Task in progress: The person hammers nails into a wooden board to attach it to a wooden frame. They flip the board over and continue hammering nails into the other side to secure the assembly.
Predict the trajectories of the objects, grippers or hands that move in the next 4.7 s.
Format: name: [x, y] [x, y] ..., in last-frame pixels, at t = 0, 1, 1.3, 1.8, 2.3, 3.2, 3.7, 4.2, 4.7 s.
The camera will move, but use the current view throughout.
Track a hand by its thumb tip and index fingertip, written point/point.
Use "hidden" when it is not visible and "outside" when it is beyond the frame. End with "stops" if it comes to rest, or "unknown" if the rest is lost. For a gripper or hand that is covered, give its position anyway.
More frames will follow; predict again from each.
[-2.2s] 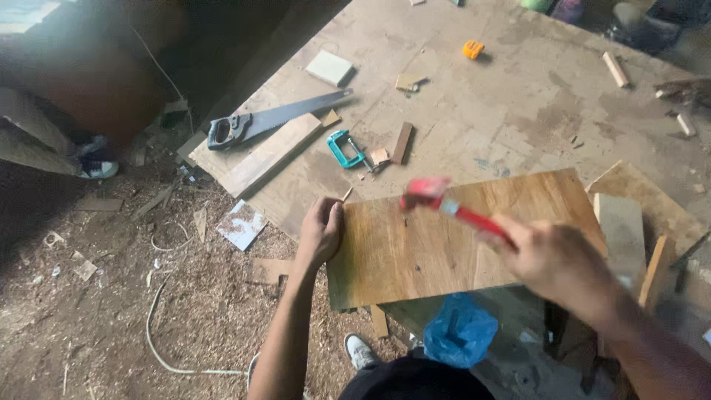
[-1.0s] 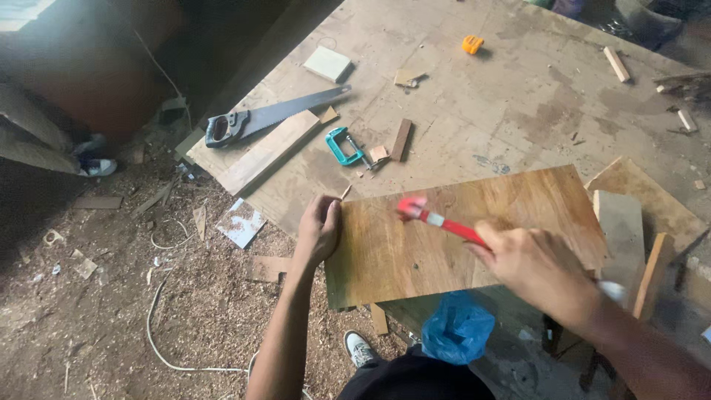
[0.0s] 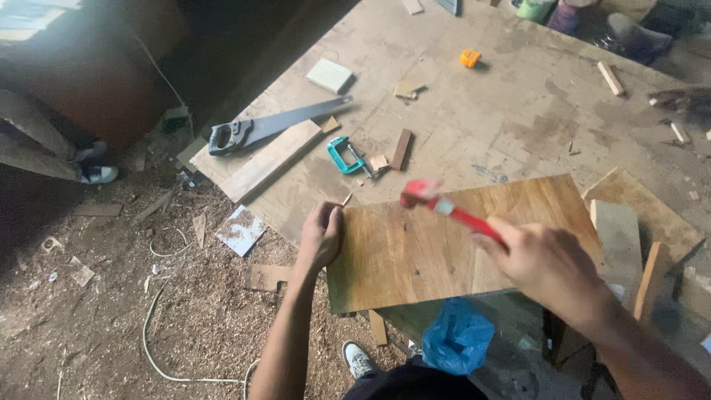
red claw hammer: [484, 228] [484, 219] [474, 239] [469, 239] [467, 245] [485, 231] [494, 228] [499, 224] [491, 221]
right hand: [478, 242]/[491, 241] [481, 236]/[487, 225] [466, 248]/[485, 252] [463, 249]/[482, 252] [461, 254]/[478, 251] [477, 233]/[485, 228] [486, 230]/[494, 228] [494, 232]/[500, 228] [490, 237]/[505, 236]

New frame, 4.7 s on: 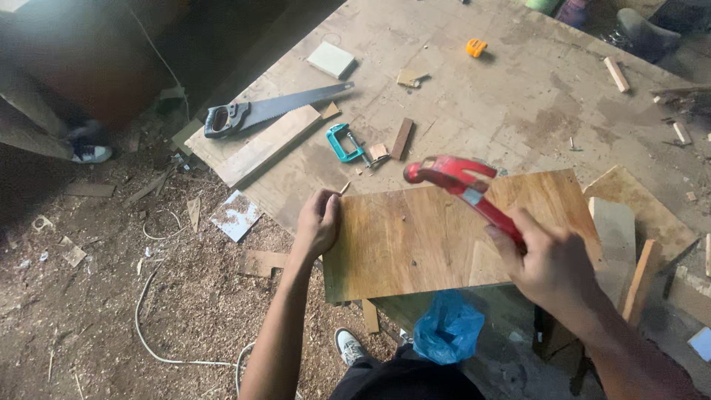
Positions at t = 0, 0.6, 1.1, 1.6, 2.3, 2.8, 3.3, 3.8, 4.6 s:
red claw hammer: [495, 217] [496, 214] [494, 224] [470, 234] [492, 224] [477, 232] [470, 240] [473, 234] [462, 245]
right hand: [494, 233]/[509, 232] [494, 230]/[509, 227] [492, 237]/[505, 233] [470, 249]/[486, 254] [488, 240]/[505, 242] [476, 247]/[491, 246] [471, 255]/[486, 256] [471, 250]/[488, 249] [456, 253]/[473, 248]

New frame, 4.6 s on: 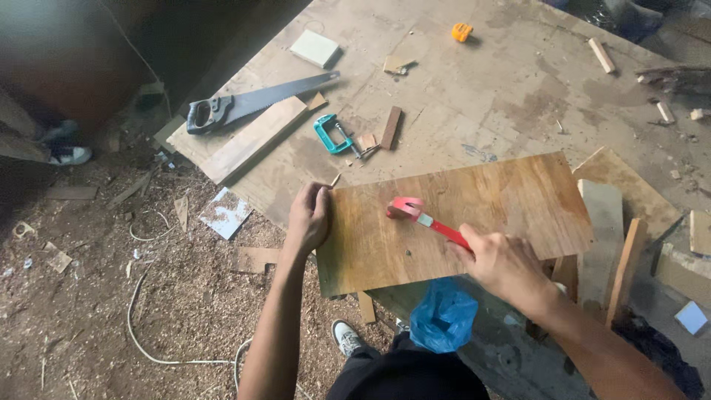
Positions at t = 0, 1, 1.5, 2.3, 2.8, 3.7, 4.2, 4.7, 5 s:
red claw hammer: [455, 237] [469, 215] [468, 219] [468, 218] [432, 226] stops
left hand: [323, 190]/[326, 189] [324, 191]/[327, 189] [324, 191]/[328, 190] [325, 193]/[327, 191] [382, 237]/[379, 200] [316, 248]/[304, 216] [314, 256]/[304, 221] [310, 267]/[310, 224] [325, 274]/[313, 229]
right hand: [451, 245]/[467, 240] [462, 222]/[464, 223] [464, 230]/[476, 229] [461, 231]/[479, 230] [427, 234]/[434, 220] [407, 241]/[406, 233] [407, 237]/[409, 231] [417, 272]/[411, 257] [412, 275]/[407, 259]

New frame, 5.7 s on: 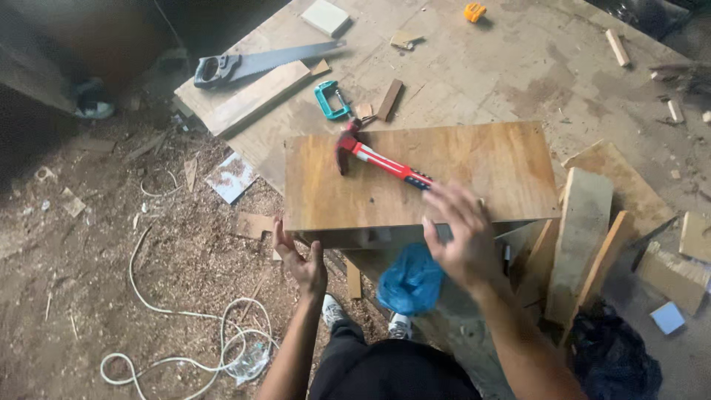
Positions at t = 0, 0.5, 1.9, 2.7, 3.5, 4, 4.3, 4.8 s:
red claw hammer: [407, 173] [424, 176] [641, 188] [695, 233] [592, 205] [631, 185] [629, 189] [662, 252]
small plywood cabinet: [420, 181] [433, 185] [536, 151] [572, 173] [482, 168] [510, 170] [504, 166] [528, 171]
left hand: [320, 240]/[276, 222] [320, 239]/[310, 228] [452, 161]/[472, 128] [558, 207]/[597, 172] [495, 196]/[529, 167] [521, 219]/[562, 191] [526, 237]/[549, 207] [436, 172]/[399, 133]
right hand: [428, 221]/[431, 196] [446, 201]/[458, 182] [635, 242]/[645, 234] [629, 272]/[643, 272] [546, 245]/[554, 243] [550, 251]/[553, 254] [550, 261]/[551, 263] [608, 289]/[612, 281]

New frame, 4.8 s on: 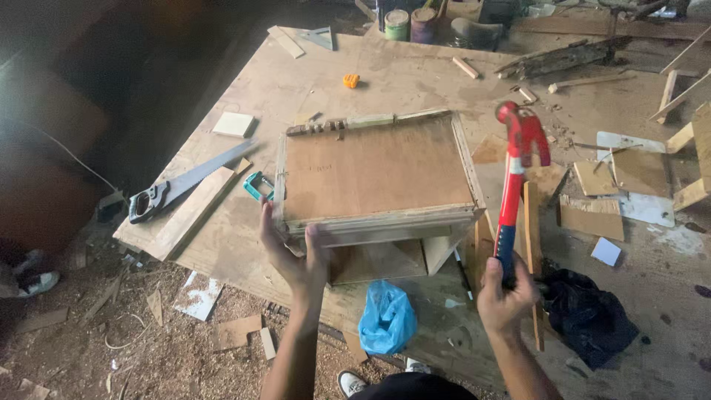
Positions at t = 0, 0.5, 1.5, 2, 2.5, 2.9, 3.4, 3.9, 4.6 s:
red claw hammer: [509, 211] [460, 202] [440, 202] [440, 204] [437, 196] [437, 201] [445, 201] [445, 201] [452, 212]
small plywood cabinet: [378, 193] [381, 194] [387, 200] [385, 201] [387, 194] [389, 200] [397, 196] [401, 201] [397, 211]
left hand: [311, 223]/[268, 205] [311, 211]/[286, 200] [310, 215]/[278, 187] [307, 224]/[276, 194] [339, 245]/[274, 191] [320, 233]/[281, 196] [322, 238]/[311, 215] [326, 247]/[327, 232] [331, 278]/[314, 251]
right hand: [493, 257]/[495, 250] [493, 237]/[516, 220] [467, 234]/[485, 215] [471, 236]/[486, 217] [467, 236]/[486, 211] [465, 238]/[483, 213] [501, 260]/[519, 210] [473, 223]/[472, 216] [522, 245]/[524, 224]

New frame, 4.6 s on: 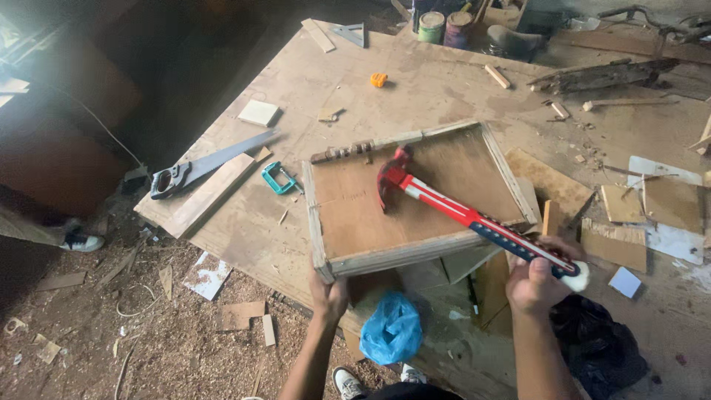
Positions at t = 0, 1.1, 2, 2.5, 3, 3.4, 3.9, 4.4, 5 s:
red claw hammer: [473, 219] [620, 297] [581, 336] [570, 341] [558, 331] [564, 321] [523, 309] stops
small plywood cabinet: [417, 211] [379, 214] [379, 214] [379, 214] [379, 214] [379, 214] [420, 220] [423, 214] [386, 199]
left hand: [342, 267]/[330, 238] [606, 318]/[607, 304] [558, 346]/[558, 341] [574, 350]/[572, 348] [541, 339]/[534, 333] [503, 305]/[497, 292] [368, 329]/[347, 330] [348, 306]/[348, 293] [329, 274]/[334, 274]
right hand: [541, 262]/[547, 241] outside/[623, 353] [557, 389]/[569, 371] [525, 380]/[538, 369] [507, 366]/[524, 354] [507, 344]/[524, 313] [484, 281]/[489, 269] [479, 274]/[483, 274] [474, 261]/[480, 250]

